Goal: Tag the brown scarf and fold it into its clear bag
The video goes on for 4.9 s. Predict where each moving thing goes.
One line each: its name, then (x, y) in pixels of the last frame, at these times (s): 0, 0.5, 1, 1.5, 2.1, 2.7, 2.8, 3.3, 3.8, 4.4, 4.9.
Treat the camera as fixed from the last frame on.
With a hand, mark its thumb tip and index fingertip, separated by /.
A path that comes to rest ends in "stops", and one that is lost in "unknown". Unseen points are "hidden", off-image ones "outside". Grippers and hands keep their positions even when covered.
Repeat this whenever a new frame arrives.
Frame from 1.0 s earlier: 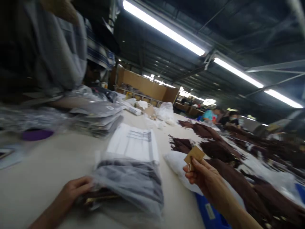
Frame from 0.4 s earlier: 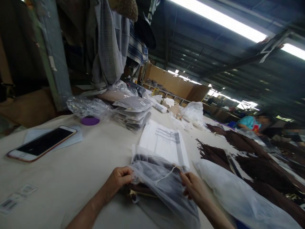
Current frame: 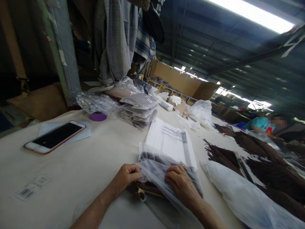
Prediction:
brown cardboard hang tag: (182, 167) (181, 168) (172, 165) (152, 166) (151, 165) (149, 166) (150, 165) (151, 165) (150, 163) (150, 162) (153, 164)
right hand: (169, 177)/(166, 179) (172, 179)/(167, 174) (166, 177)/(166, 182) (148, 184)/(147, 190) (145, 184)/(145, 190) (142, 183)/(138, 184) (142, 183)/(136, 183) (144, 177)/(140, 182) (142, 176)/(140, 180) (142, 174)/(141, 177) (144, 177)/(140, 179)

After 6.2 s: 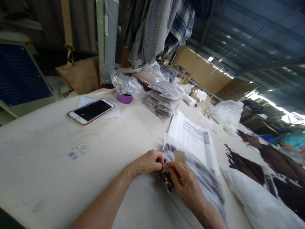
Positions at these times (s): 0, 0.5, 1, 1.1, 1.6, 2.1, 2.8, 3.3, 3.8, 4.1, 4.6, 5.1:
brown cardboard hang tag: (180, 158) (180, 156) hidden hidden hidden hidden hidden hidden hidden (182, 155) (180, 176) (175, 210)
brown fringed scarf: (192, 176) (192, 176) (190, 176) (190, 177) (190, 176) (190, 176) (189, 176) (190, 177) (190, 177) (190, 177) (190, 179) (200, 187)
clear plastic bag: (194, 183) (195, 183) (193, 183) (193, 183) (193, 182) (193, 182) (192, 183) (193, 183) (193, 183) (193, 184) (193, 186) (199, 193)
left hand: (160, 168)/(163, 167) (161, 162)/(162, 160) (161, 164)/(163, 160) (162, 165)/(164, 162) (164, 165)/(166, 165) (162, 162)/(165, 161) (163, 165)/(164, 163) (161, 162)/(162, 160) (160, 161)/(161, 158) (162, 165)/(162, 161) (162, 165)/(162, 163) (161, 171)/(158, 168)
right hand: (171, 168)/(166, 167) (165, 165)/(161, 167) (165, 154)/(164, 159) (166, 153)/(165, 158) (165, 153)/(163, 158) (166, 158)/(164, 160) (168, 165)/(164, 164) (166, 162)/(162, 164) (170, 161)/(167, 164) (182, 173)/(171, 169) (182, 175)/(183, 179) (169, 185)/(167, 193)

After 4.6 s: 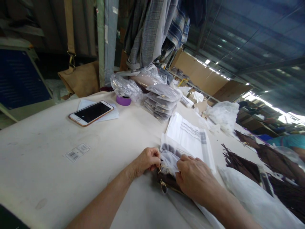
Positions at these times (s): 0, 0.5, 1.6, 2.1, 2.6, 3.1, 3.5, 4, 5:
brown cardboard hang tag: (175, 173) (170, 204) (151, 185) (135, 182) (153, 199) (165, 185) (162, 174) (163, 185) (150, 215)
brown fringed scarf: (186, 176) (194, 182) (204, 193) (204, 193) (204, 193) (205, 192) (204, 192) (203, 194) (200, 194)
clear plastic bag: (189, 183) (194, 189) (201, 204) (201, 204) (201, 204) (190, 192) (191, 195) (190, 201) (190, 203)
left hand: (159, 164)/(159, 161) (158, 169)/(155, 166) (164, 214)/(156, 209) (137, 189)/(129, 176) (151, 205)/(152, 193) (152, 162)/(153, 153) (152, 165)/(150, 166) (153, 167)/(152, 168) (147, 180)/(148, 177)
right hand: (178, 172)/(178, 176) (165, 181)/(163, 189) (159, 180)/(160, 184) (165, 182)/(160, 181) (173, 210)/(171, 193) (167, 199)/(162, 184) (165, 183)/(160, 179) (167, 199)/(161, 196) (162, 221)/(154, 206)

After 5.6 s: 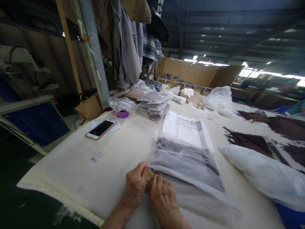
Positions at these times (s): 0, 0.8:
left hand: (146, 167)/(149, 166) (149, 180)/(152, 175)

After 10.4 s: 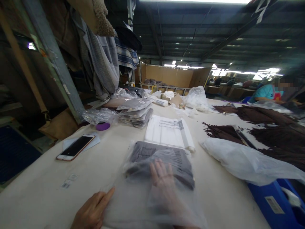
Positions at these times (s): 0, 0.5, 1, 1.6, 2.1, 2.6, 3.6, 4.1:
brown fringed scarf: (161, 164) hidden hidden (161, 163) (161, 164) (161, 164) (157, 169) (157, 169)
clear plastic bag: (157, 186) (156, 185) (156, 185) (156, 184) (156, 184) (155, 185) (154, 195) hidden
left hand: (91, 212)/(114, 192) (90, 215)/(114, 192) (91, 216)/(114, 191) (90, 219)/(114, 193) unknown

